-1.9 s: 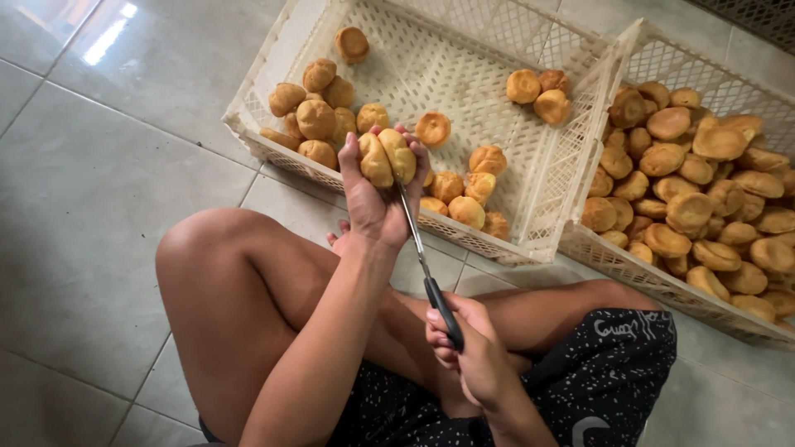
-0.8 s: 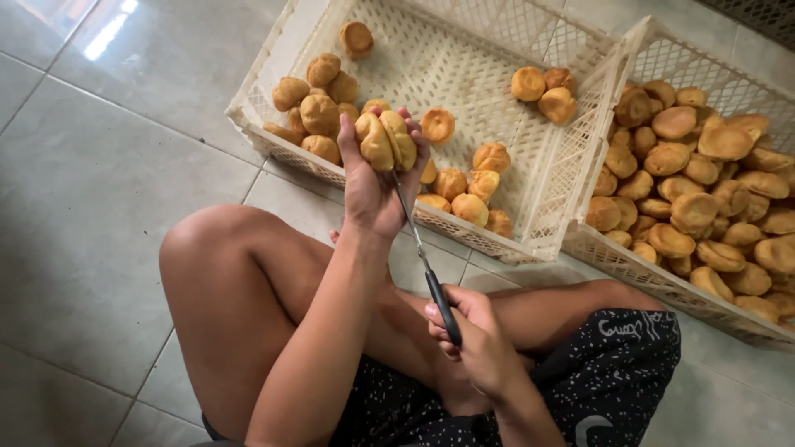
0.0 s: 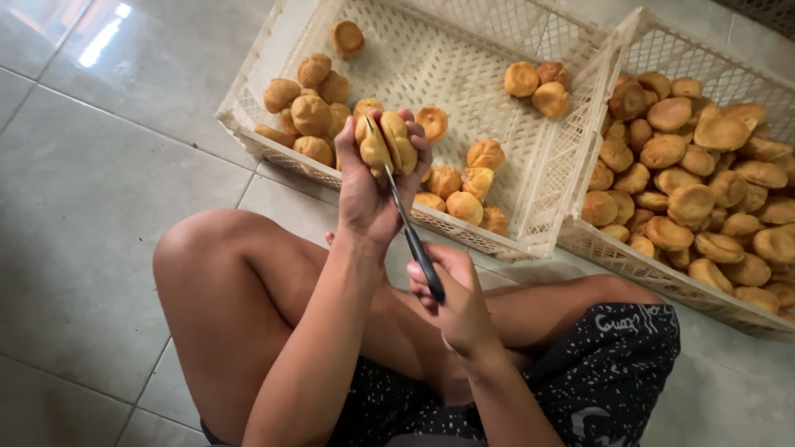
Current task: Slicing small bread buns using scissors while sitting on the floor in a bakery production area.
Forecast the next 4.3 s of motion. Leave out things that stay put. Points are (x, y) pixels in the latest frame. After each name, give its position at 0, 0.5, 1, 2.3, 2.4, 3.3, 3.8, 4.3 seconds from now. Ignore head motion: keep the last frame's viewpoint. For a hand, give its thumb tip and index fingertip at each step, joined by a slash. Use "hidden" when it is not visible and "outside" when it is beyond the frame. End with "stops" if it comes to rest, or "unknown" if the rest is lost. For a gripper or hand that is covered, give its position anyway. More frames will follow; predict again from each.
black-handled scissors: (407, 226) (427, 268) (413, 234) (519, 280) (522, 286) (554, 233) (516, 275) (579, 235)
pair of golden buns: (385, 144) (371, 148) (395, 153) (511, 158) (551, 154) hidden hidden hidden
pair of golden buns: hidden hidden hidden hidden hidden (458, 160) (476, 236) (493, 240)
left hand: (348, 114)/(374, 112) (345, 120)/(358, 118) (354, 116)/(378, 125) (517, 150)/(514, 119) (559, 170)/(556, 105) (469, 146)/(470, 119) (448, 191)/(443, 195) (473, 218)/(479, 185)
right hand: (407, 263)/(416, 278) (439, 316)/(438, 322) (410, 283)/(416, 294) (535, 345)/(503, 335) (541, 349)/(506, 338) (508, 259)/(516, 250) (462, 276)/(498, 243) (526, 246)/(534, 249)

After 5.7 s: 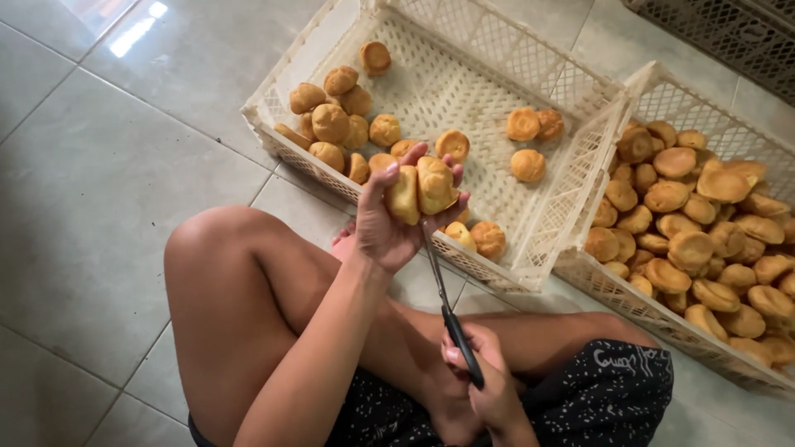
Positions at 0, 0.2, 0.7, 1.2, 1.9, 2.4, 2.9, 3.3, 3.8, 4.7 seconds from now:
black-handled scissors: (445, 302) (460, 295) (442, 300) (442, 295) (441, 267) (435, 298) (425, 286) (424, 248) (423, 297) (447, 306)
pair of golden buns: (420, 189) (415, 189) (403, 188) (403, 191) (421, 204) (399, 186) (389, 167) (419, 186) (394, 180) (394, 184)
left hand: (396, 168)/(419, 147) (393, 165)/(414, 149) (380, 160)/(396, 153) (383, 165)/(395, 157) (398, 175)/(410, 172) (379, 159)/(392, 151) (362, 139)/(370, 143) (391, 157)/(421, 157) (350, 143)/(383, 162) (368, 160)/(387, 152)
right hand: (452, 354)/(446, 350) (460, 350)/(454, 344) (449, 347)/(446, 348) (447, 339)/(446, 343) (444, 310)/(442, 317) (440, 338)/(438, 342) (436, 324)/(435, 335) (429, 292)/(425, 300) (433, 345)/(425, 347) (461, 348)/(459, 358)

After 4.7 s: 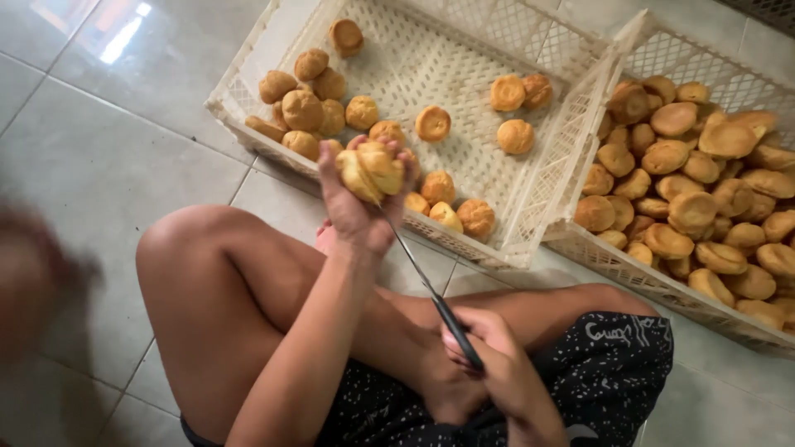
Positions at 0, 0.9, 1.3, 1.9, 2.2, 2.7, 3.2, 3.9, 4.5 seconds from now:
black-handled scissors: (434, 293) (540, 254) (561, 244) (640, 270) (573, 249) (510, 295) (573, 271) (495, 278) (428, 282)
pair of golden buns: (370, 171) (779, 169) stops
pair of golden buns: hidden (515, 136) (481, 216) (526, 199) (483, 260) (472, 253) (482, 264) (411, 177) (387, 168)
left hand: (338, 150)/(359, 139) (496, 142)/(507, 112) (493, 219)/(499, 209) (529, 226)/(530, 200) (462, 253)/(492, 226) (457, 222)/(479, 229) (472, 236)/(516, 216) (385, 149)/(405, 141) (360, 144)/(376, 132)
right hand: (449, 335)/(448, 345) (543, 299)/(526, 296) (523, 266)/(524, 257) (576, 273)/(572, 280) (502, 253)/(522, 256) (479, 253)/(495, 284) (503, 248)/(513, 284) (487, 322)/(479, 302) (433, 323)/(427, 323)

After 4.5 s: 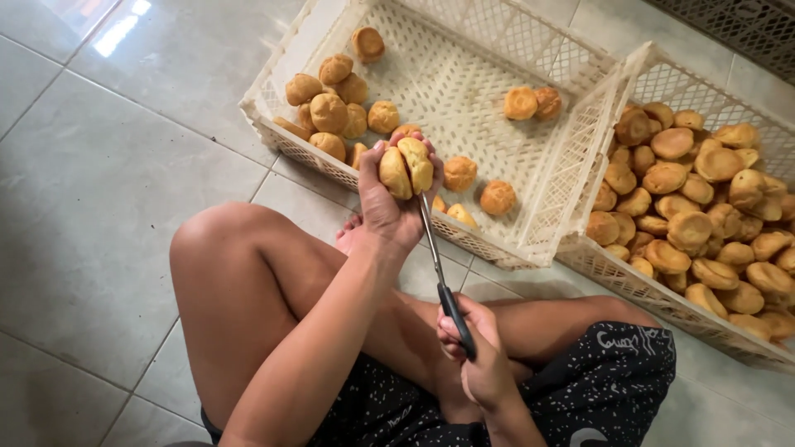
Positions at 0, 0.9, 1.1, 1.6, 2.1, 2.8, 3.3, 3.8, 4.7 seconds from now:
black-handled scissors: (441, 279) (440, 261) (434, 274) (422, 248) (417, 221) (491, 258) (528, 266) (497, 246) (561, 263)
pair of golden buns: (406, 168) (410, 166) (394, 147) (389, 141) (408, 152) (544, 84) hidden hidden hidden
pair of golden buns: (533, 103) (533, 103) (533, 103) (533, 103) (533, 103) (528, 112) (524, 117) (471, 197) (473, 191)
left hand: (382, 144)/(397, 133) (387, 138)/(403, 130) (368, 124)/(379, 112) (359, 114)/(375, 115) (381, 121)/(396, 125) (486, 68)/(518, 54) (532, 130)/(542, 102) (475, 195)/(472, 172) (457, 154)/(473, 158)
right hand: (445, 318)/(439, 319) (439, 296)/(438, 301) (439, 317)/(438, 324) (428, 287)/(424, 292) (412, 255)/(416, 271) (492, 315)/(474, 303) (526, 306)/(505, 295) (486, 274)/(512, 229) (532, 272)/(529, 281)

